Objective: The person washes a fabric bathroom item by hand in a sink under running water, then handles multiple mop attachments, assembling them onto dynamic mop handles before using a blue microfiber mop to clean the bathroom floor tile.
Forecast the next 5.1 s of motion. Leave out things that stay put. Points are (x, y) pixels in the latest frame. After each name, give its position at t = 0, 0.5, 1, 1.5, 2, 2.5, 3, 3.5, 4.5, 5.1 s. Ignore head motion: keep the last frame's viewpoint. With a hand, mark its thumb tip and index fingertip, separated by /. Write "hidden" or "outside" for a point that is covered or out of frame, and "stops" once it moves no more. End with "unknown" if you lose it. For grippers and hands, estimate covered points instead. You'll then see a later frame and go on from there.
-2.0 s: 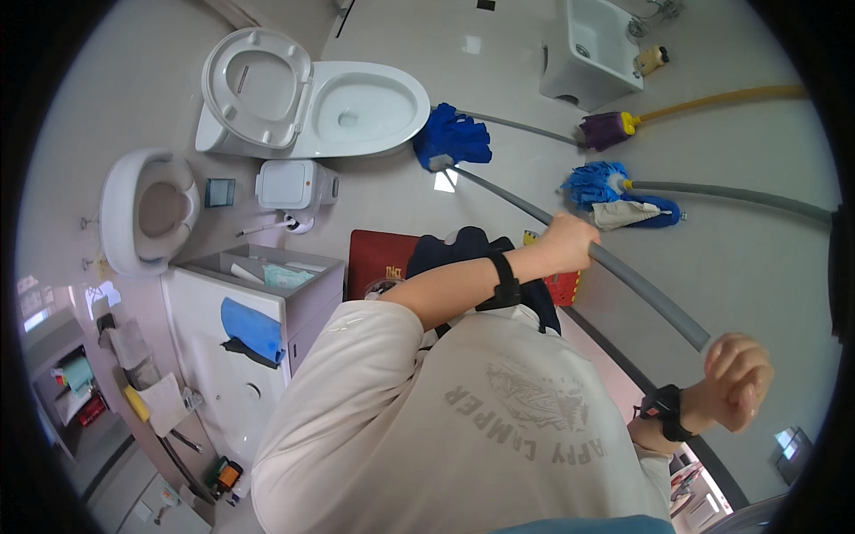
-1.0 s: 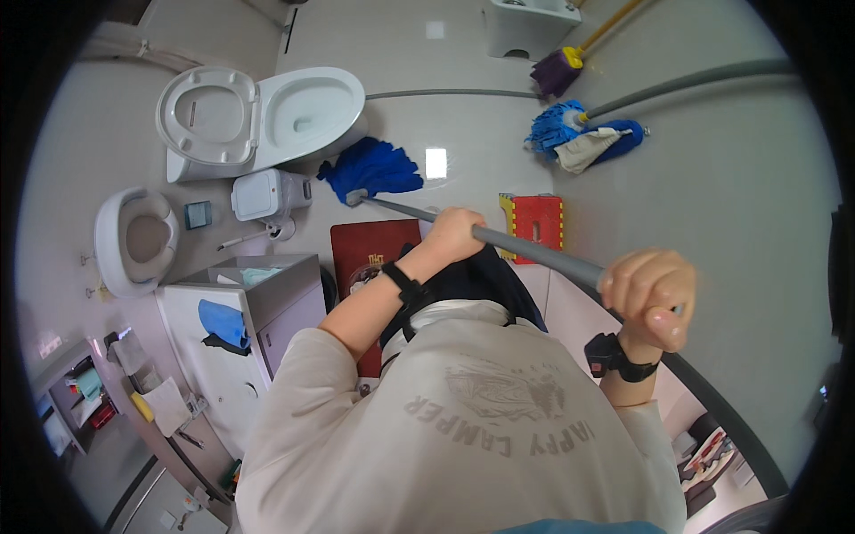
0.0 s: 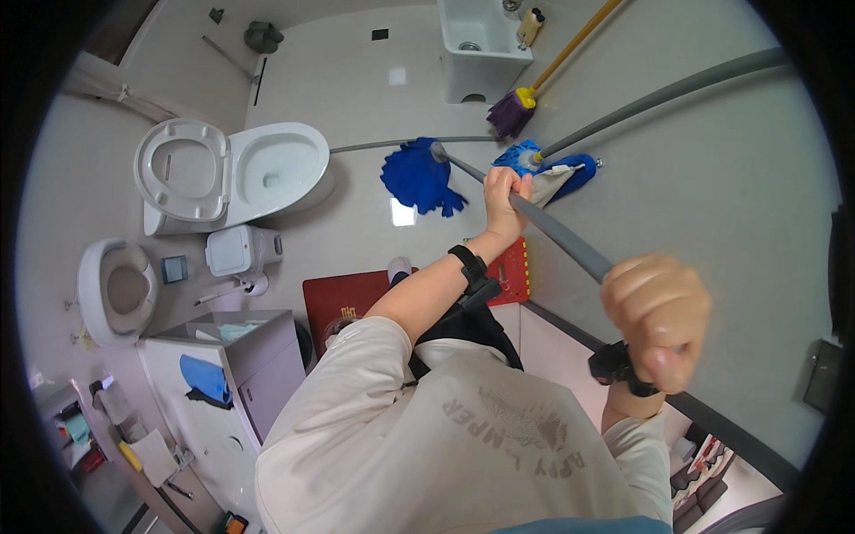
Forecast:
dark blue mop with grey handle: (521, 204) (538, 198) (518, 274) (444, 263) (466, 221) (303, 85) outside outside (665, 26) (579, 120)
left hand: (529, 179)/(515, 190) (578, 228)/(561, 223) (559, 330)/(549, 319) (493, 313)/(486, 305) (474, 227)/(464, 224) outside/(269, 32) unknown
right hand: (653, 354)/(655, 341) (665, 326)/(646, 354) (737, 479)/(705, 485) (712, 390)/(679, 398) (691, 273)/(714, 228) (617, 252)/(625, 226) (633, 147)/(627, 137) (632, 145)/(628, 138) (635, 187)/(632, 180) (546, 230)/(543, 231)

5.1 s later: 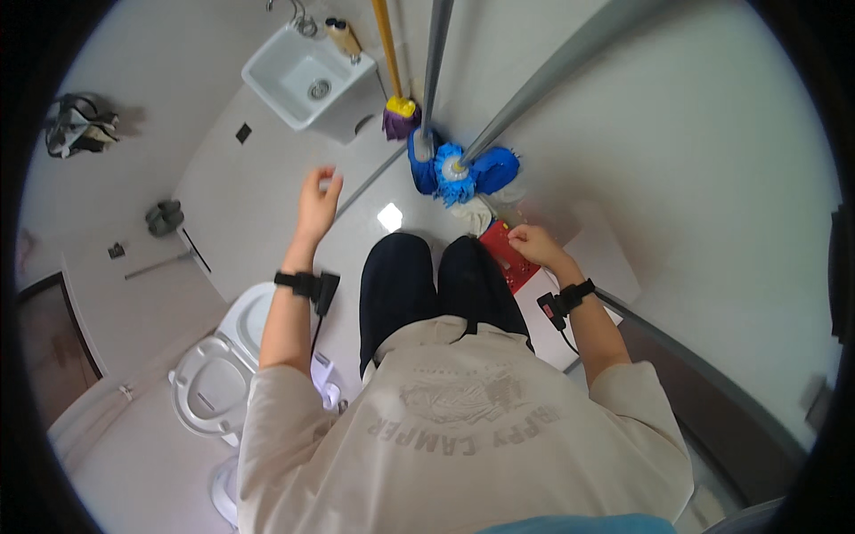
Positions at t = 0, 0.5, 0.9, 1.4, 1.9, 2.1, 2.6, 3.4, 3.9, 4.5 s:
white cloth: (474, 214) (474, 214) (475, 216) (462, 216) (443, 235) (477, 215) (505, 199) (473, 203) (482, 195) (507, 179)
blue cloth: (496, 170) (496, 170) (496, 170) (496, 170) (496, 170) (496, 170) (496, 170) (500, 166) (538, 224) (512, 229)
left hand: (339, 179)/(333, 172) (382, 301)/(378, 299) (396, 312)/(393, 310) (400, 298)/(399, 296) (486, 230)/(485, 212) (493, 217)/(489, 212) (504, 208)/(499, 192) (463, 202)/(462, 204) (482, 180)/(485, 179) (502, 175)/(503, 176)
right hand: (509, 240)/(508, 239) (479, 249)/(481, 247) (477, 236)/(478, 233) (478, 225)/(478, 223) (488, 225)/(488, 209) (503, 220)/(509, 207) (514, 209)/(519, 195) (510, 165)/(520, 163) (581, 242)/(571, 241) (510, 189)/(511, 178)

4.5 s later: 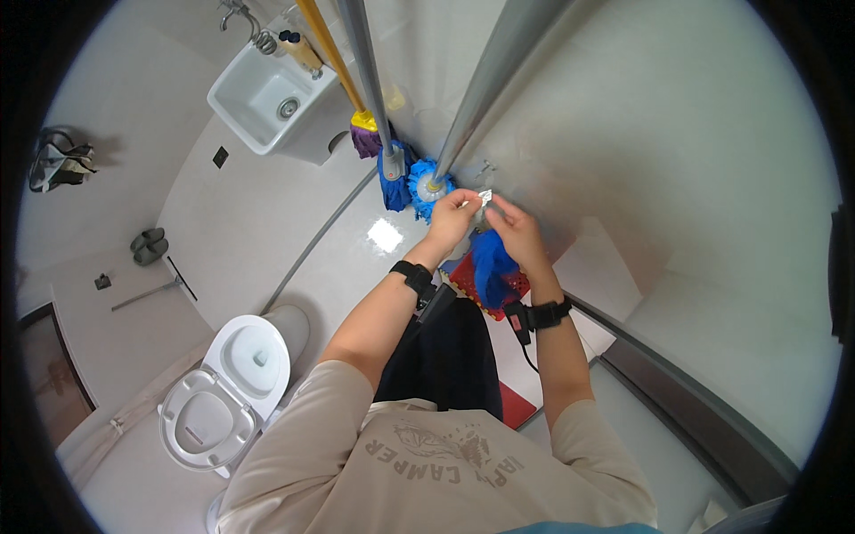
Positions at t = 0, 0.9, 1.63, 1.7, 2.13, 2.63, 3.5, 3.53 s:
white cloth: (481, 208) (473, 188) (456, 185) (456, 185) (456, 185) hidden hidden hidden
blue cloth: (492, 264) (490, 219) (466, 184) (468, 181) (467, 195) (453, 204) (450, 215) (450, 215)
left hand: (480, 199)/(481, 200) (475, 197)/(468, 193) (465, 188)/(453, 181) (469, 191)/(458, 183) (473, 218)/(474, 197) (443, 238)/(443, 231) (350, 416)/(352, 416) (353, 417)/(354, 417)
right hand: (489, 215)/(491, 202) (492, 220)/(504, 204) (495, 199)/(493, 188) (492, 193)/(490, 183) (484, 219)/(489, 192) (475, 213)/(480, 180) (489, 93)/(514, 110) (488, 93)/(512, 112)

